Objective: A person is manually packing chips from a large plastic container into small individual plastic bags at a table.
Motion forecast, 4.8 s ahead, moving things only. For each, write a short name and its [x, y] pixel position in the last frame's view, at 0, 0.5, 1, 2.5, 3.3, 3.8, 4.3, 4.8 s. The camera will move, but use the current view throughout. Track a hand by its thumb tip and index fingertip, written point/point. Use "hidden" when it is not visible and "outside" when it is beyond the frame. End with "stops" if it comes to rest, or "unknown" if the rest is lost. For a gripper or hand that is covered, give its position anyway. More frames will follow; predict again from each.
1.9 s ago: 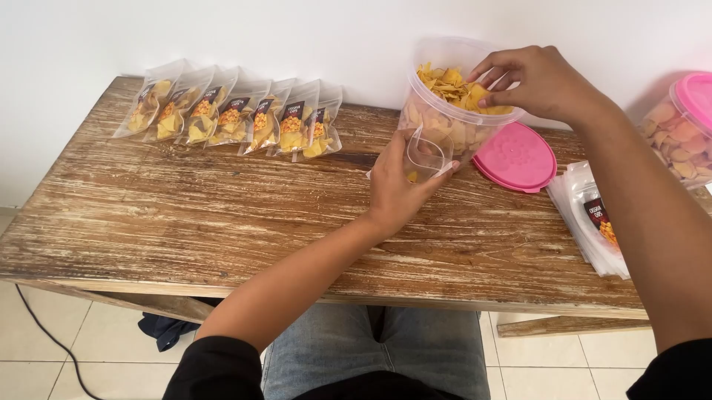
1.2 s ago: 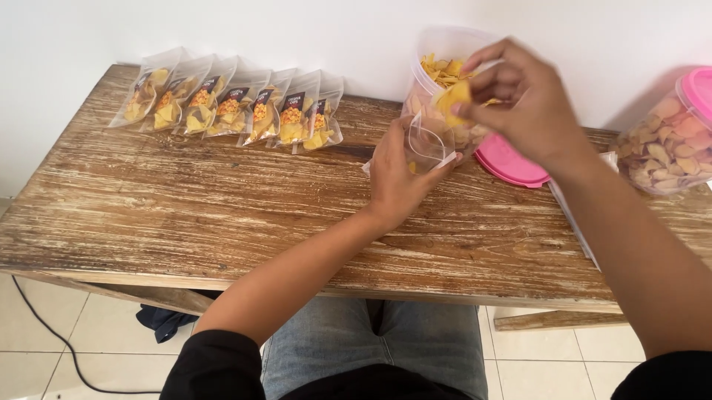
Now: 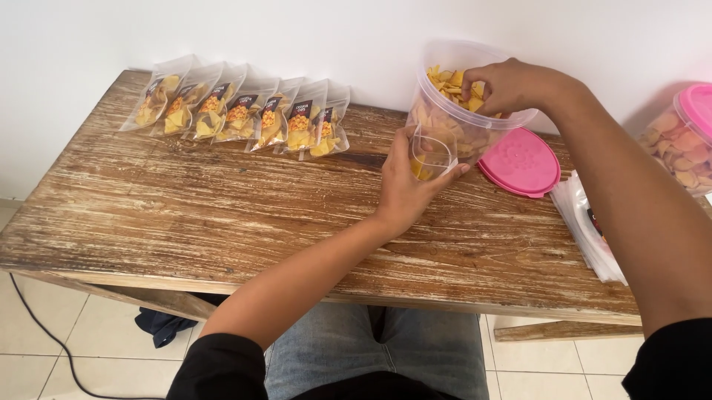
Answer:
left hand: [465, 167]/[427, 136] [467, 170]/[427, 133] [473, 178]/[437, 139] [472, 179]/[421, 114] [475, 180]/[426, 125] [470, 181]/[427, 128] [467, 183]/[424, 125] [467, 175]/[420, 123]
right hand: [481, 115]/[468, 103] [499, 93]/[487, 88] [453, 149]/[436, 134] [492, 131]/[473, 140] [473, 125]/[463, 101] [451, 139]/[439, 131] [496, 126]/[484, 120] [490, 131]/[473, 130]

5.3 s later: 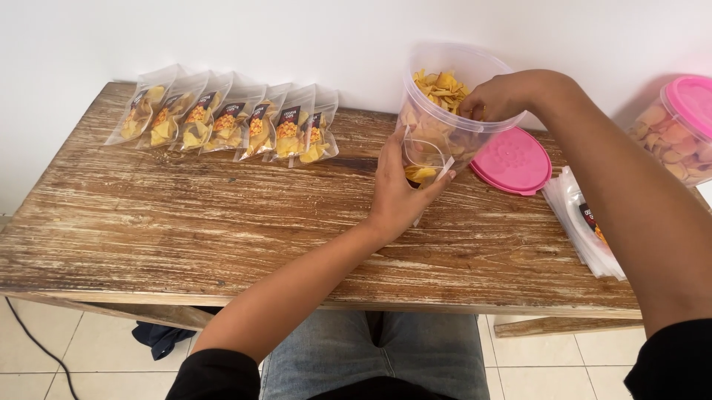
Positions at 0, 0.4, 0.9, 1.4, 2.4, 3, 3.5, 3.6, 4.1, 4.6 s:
clear cassava chips zip bag: [423, 168] [423, 168] [423, 167] [424, 168] [426, 164] [445, 164] [441, 180] stops
left hand: [454, 178]/[408, 127] [454, 178]/[408, 127] [451, 173]/[408, 126] [452, 175]/[407, 127] [466, 182]/[420, 126] [422, 146]/[421, 149] [459, 160]/[448, 142] [459, 156]/[451, 143] [453, 155]/[448, 148] [449, 148]/[443, 148]
right hand: [488, 130]/[465, 127] [478, 132]/[464, 131] [493, 115]/[471, 130] [490, 96]/[482, 88] [450, 156]/[447, 147] [480, 145]/[493, 113] [470, 152]/[469, 153] [470, 150]/[467, 151] [458, 158]/[459, 154] [456, 160]/[460, 156]

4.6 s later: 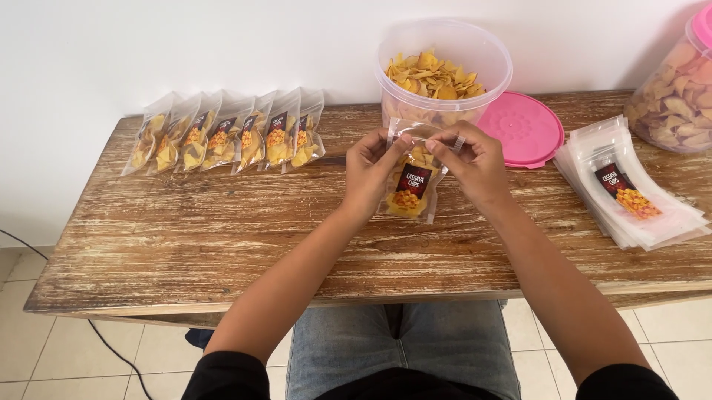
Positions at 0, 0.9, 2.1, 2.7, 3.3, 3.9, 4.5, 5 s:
clear cassava chips zip bag: [414, 173] [423, 174] [420, 182] [413, 180] [410, 181] [420, 193] [410, 185] [409, 184]
left hand: [417, 135]/[413, 135] [415, 137]/[412, 135] [413, 144]/[411, 142] [420, 147]/[418, 140] [422, 148]/[417, 145] [424, 151]/[423, 148] [401, 137]/[409, 144] [399, 139]/[411, 140]
right hand: [429, 145]/[433, 140] [439, 139]/[439, 137] [425, 146]/[425, 140] [425, 151]/[426, 144] [426, 148]/[430, 147] [425, 149]/[424, 154] [430, 145]/[433, 161] [427, 156]/[434, 167]

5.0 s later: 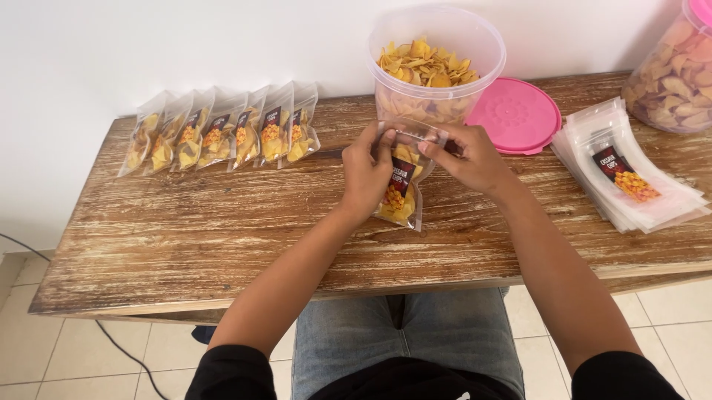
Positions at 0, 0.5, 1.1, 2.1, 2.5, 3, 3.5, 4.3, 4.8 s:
clear cassava chips zip bag: [404, 174] [413, 166] [268, 132] [96, 138] [110, 139] stops
clear cassava chips zip bag: [619, 168] [619, 168] [619, 168] [619, 168] [619, 168] [623, 153] [613, 158] [671, 129] [413, 151]
left hand: [393, 130]/[405, 131] [405, 132]/[388, 98] [287, 153]/[262, 113] [99, 122]/[79, 118] [208, 63]/[204, 31] [472, 219]/[475, 191] [453, 211]/[453, 196] [456, 211]/[455, 204] [404, 146]/[404, 146]
right hand: [422, 146]/[429, 156] [430, 132]/[440, 157] [430, 138]/[412, 140] [421, 148]/[411, 158] [531, 114]/[515, 127] [590, 170]/[604, 153] [566, 168]/[592, 155] [662, 143]/[662, 149] [411, 177]/[410, 166]

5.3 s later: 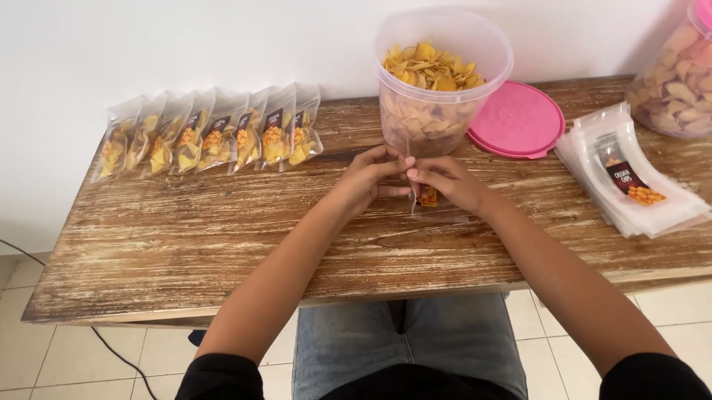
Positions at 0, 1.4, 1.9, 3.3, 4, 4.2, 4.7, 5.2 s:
clear cassava chips zip bag: [429, 191] [446, 172] [444, 157] [398, 163] [387, 185] [383, 190] [384, 192] [389, 195]
long yellow chip: hidden hidden hidden hidden [421, 51] [431, 43] [458, 29] [422, 120]
left hand: [414, 162]/[409, 161] [426, 185]/[421, 204] [423, 188]/[419, 213] [442, 161]/[416, 138] [428, 175]/[423, 152] [427, 177]/[421, 152] [430, 176]/[423, 161] [433, 194]/[437, 163]
right hand: [407, 172]/[413, 193] [414, 199]/[424, 204] [439, 187]/[450, 192] [429, 149]/[413, 148] [422, 58]/[424, 46] [437, 57]/[437, 42] [471, 25]/[469, 19] [434, 106]/[425, 105]

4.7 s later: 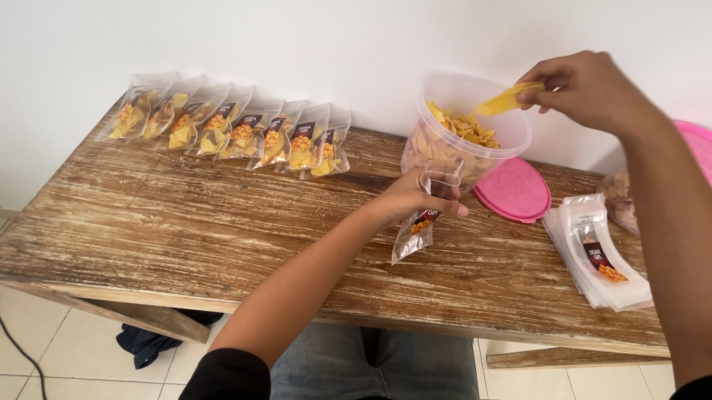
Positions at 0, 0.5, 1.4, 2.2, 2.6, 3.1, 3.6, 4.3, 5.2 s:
long yellow chip: [508, 99] [470, 164] [458, 207] hidden hidden hidden hidden hidden hidden
yellow chip: hidden hidden hidden hidden hidden [479, 131] [490, 119] hidden hidden
left hand: [464, 214]/[457, 199] [465, 230]/[468, 204] [461, 225]/[471, 194] [455, 224]/[474, 194] [444, 206]/[466, 170] [458, 226]/[463, 184] [457, 211]/[470, 178] [451, 202]/[467, 166] [449, 203]/[471, 176]
right hand: [521, 99]/[517, 94] [486, 155]/[475, 152] [469, 208]/[462, 214] [478, 143]/[463, 126] [477, 151]/[461, 118] [483, 142]/[475, 121] [492, 141]/[489, 114] [480, 111]/[483, 104] [479, 111]/[469, 100]

